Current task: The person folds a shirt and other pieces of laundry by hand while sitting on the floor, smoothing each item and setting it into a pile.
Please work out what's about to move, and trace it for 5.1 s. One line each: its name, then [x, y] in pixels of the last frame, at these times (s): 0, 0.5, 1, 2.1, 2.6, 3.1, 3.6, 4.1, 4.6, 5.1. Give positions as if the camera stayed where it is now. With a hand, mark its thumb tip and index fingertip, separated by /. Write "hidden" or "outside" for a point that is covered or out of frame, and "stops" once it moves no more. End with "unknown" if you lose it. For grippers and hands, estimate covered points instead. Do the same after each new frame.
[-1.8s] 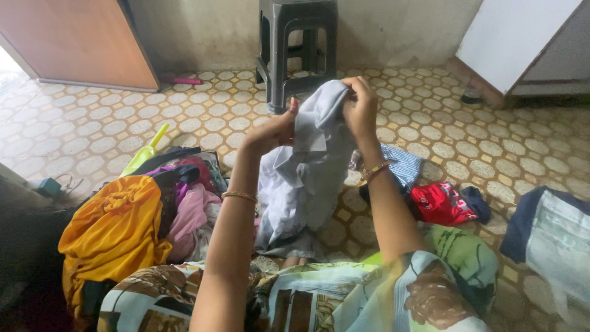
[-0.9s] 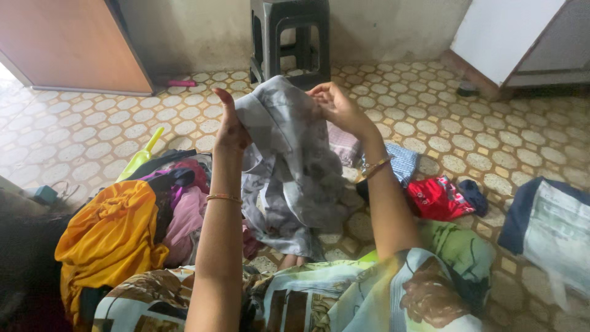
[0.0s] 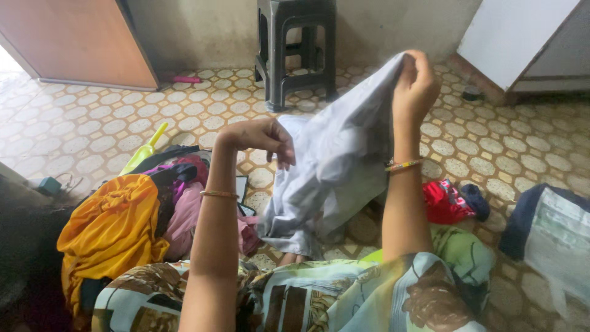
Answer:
grey patterned long-sleeved shirt: [332, 161] [351, 153] [325, 132] [302, 118] [305, 188] [301, 183] [302, 183] [301, 189] stops
left hand: [289, 158]/[291, 161] [326, 198]/[317, 186] [215, 92]/[221, 87] [156, 17]/[162, 10] [278, 149]/[277, 138] [293, 229]/[292, 213] [281, 225]/[287, 220] [294, 234]/[288, 234] [288, 196]/[284, 194] [280, 195]/[279, 195]
right hand: [407, 57]/[407, 54] [429, 55]/[432, 51] [443, 69]/[444, 65] [433, 39]/[431, 45] [329, 131]/[331, 125] [313, 223]/[314, 208] [328, 217]/[321, 214] [332, 222]/[327, 221] [309, 191]/[308, 190] [307, 195]/[305, 191]

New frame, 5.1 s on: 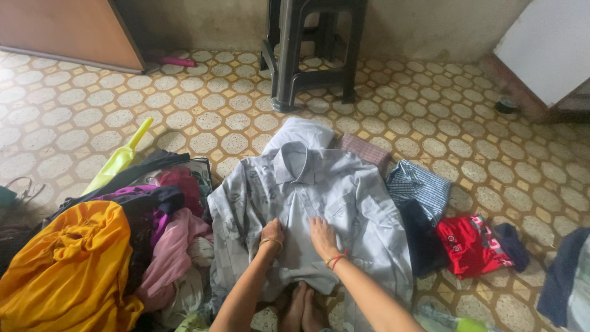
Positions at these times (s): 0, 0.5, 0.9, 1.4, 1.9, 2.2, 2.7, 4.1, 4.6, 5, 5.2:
left hand: [282, 223]/[281, 222] [296, 223]/[295, 218] [302, 223]/[301, 219] [302, 223]/[303, 219] [305, 222]/[304, 219] [303, 221]/[301, 219] [303, 217]/[301, 218] [261, 217]/[259, 214] [280, 198]/[280, 193] [295, 233]/[292, 233] [289, 236]/[287, 233]
right hand: [314, 226]/[313, 221] [313, 219]/[313, 217] [310, 214]/[314, 216] [304, 218]/[309, 221] [306, 217]/[309, 221] [307, 217]/[308, 220] [305, 217]/[308, 215] [323, 224]/[324, 219] [322, 195]/[325, 182] [324, 232]/[328, 226] [330, 231]/[331, 228]

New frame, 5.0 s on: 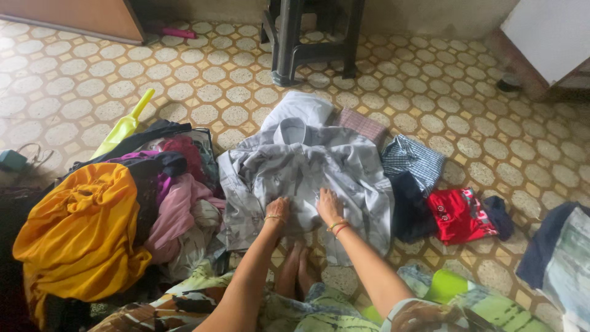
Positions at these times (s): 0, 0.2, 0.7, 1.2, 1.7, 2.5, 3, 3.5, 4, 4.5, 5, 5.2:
grey patterned long-sleeved shirt: [307, 184] [306, 184] [307, 185] [306, 186] [307, 187] [307, 186] [309, 184] [312, 184] [311, 182] [322, 187] [328, 211] [330, 209]
left hand: [290, 200]/[287, 200] [284, 202]/[282, 200] [288, 203]/[298, 195] [297, 204]/[300, 201] [300, 196]/[294, 195] [301, 195]/[300, 192] [301, 190]/[297, 191] [303, 186]/[295, 182] [278, 201]/[278, 200] [330, 229]/[335, 227] [290, 179]/[285, 180] [260, 176]/[252, 173]
right hand: [318, 199]/[322, 194] [324, 198]/[325, 196] [311, 193]/[313, 195] [309, 197]/[313, 201] [306, 193]/[310, 198] [305, 194]/[306, 198] [302, 191]/[307, 189] [312, 187]/[315, 192] [323, 213]/[323, 198] [354, 198]/[352, 197] [339, 178]/[345, 179] [338, 158]/[343, 155]

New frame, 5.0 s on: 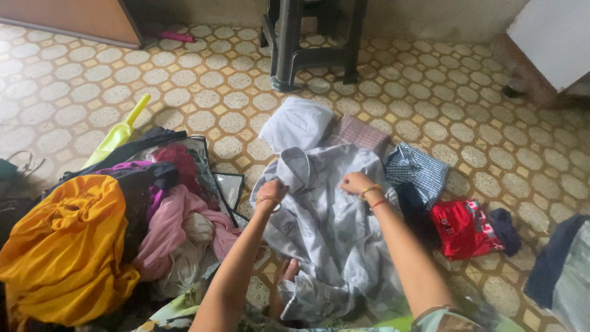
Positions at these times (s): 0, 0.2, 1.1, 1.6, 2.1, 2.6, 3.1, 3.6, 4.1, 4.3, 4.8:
grey patterned long-sleeved shirt: [327, 221] [330, 220] [319, 188] [321, 98] [337, 102] [462, 83] [345, 192] [327, 191] stops
clear storage bag heaped with colourful clothes: [122, 214] [122, 214] [122, 214] [122, 214] [122, 214] [122, 214] [122, 214] [117, 220] [111, 220] [81, 220] [68, 220]
left hand: [288, 188]/[283, 190] [258, 186]/[250, 183] [232, 121]/[233, 118] [174, 1]/outside outside [269, 19]/[274, 19] [241, 155]/[235, 146] [229, 194]/[219, 192] [217, 209]/[214, 201] [185, 208]/[180, 199] [186, 188]/[177, 195]
right hand: [339, 187]/[345, 189] [338, 167]/[342, 164] [386, 99]/[387, 95] [483, 49]/[483, 52] [527, 35]/[532, 36] [466, 136]/[469, 143] [279, 266]/[277, 261] [270, 265]/[269, 260] [292, 208]/[293, 204] [316, 195]/[317, 192] [338, 196]/[340, 194]

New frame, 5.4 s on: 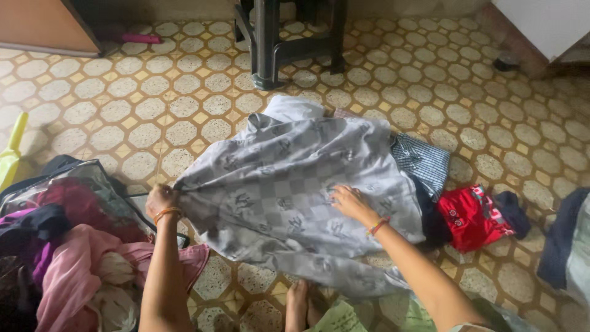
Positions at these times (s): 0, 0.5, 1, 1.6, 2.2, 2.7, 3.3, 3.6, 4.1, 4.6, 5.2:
grey patterned long-sleeved shirt: [300, 194] [305, 186] [306, 198] [308, 200] [301, 188] [312, 189] [302, 187] [305, 189] [300, 190] [304, 197] [300, 183]
left hand: [184, 192]/[170, 191] [259, 212]/[247, 191] [274, 233]/[271, 224] [329, 274]/[329, 264] [254, 221]/[256, 223] [224, 198]/[229, 198] [239, 229]/[220, 236] [241, 237]/[234, 239] [209, 260]/[207, 250] [240, 217]/[230, 211] [207, 170]/[210, 166]
right hand: [334, 205]/[332, 198] [332, 213]/[335, 190] [361, 220]/[367, 210] [374, 244]/[372, 234] [401, 223]/[412, 215] [400, 207]/[403, 209] [401, 218]/[405, 214] [403, 206]/[407, 207] [414, 233]/[424, 229] [419, 239]/[426, 239] [408, 189]/[409, 194]

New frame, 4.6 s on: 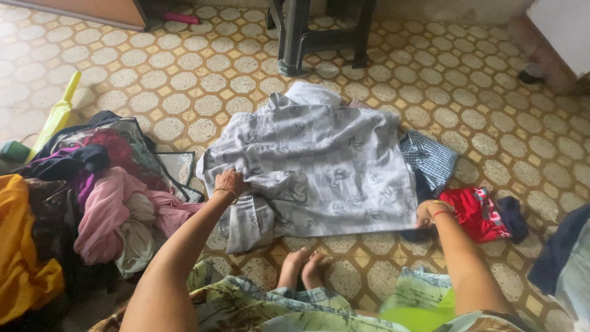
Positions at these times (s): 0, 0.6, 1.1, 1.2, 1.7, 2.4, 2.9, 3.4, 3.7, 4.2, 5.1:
grey patterned long-sleeved shirt: [309, 171] [307, 157] [304, 149] [306, 151] [301, 153] [302, 151] [306, 151] [306, 167] [305, 163] [306, 165] [300, 166]
left hand: [249, 188]/[241, 182] [225, 140]/[229, 138] [217, 150]/[212, 147] [231, 167]/[217, 173] [236, 191]/[227, 190] [221, 171]/[217, 177] [218, 166]/[212, 171] [226, 190]/[215, 195] [234, 182]/[226, 181] [240, 171]/[228, 160] [250, 200]/[240, 182]
right hand: [413, 229]/[420, 230] [408, 180]/[408, 186] [404, 162]/[403, 166] [404, 167]/[405, 169] [397, 172]/[413, 166] [398, 174]/[403, 169] [415, 174]/[420, 172] [406, 177]/[411, 175] [379, 184]/[382, 176] [371, 173]/[382, 160] [381, 192]/[398, 179]

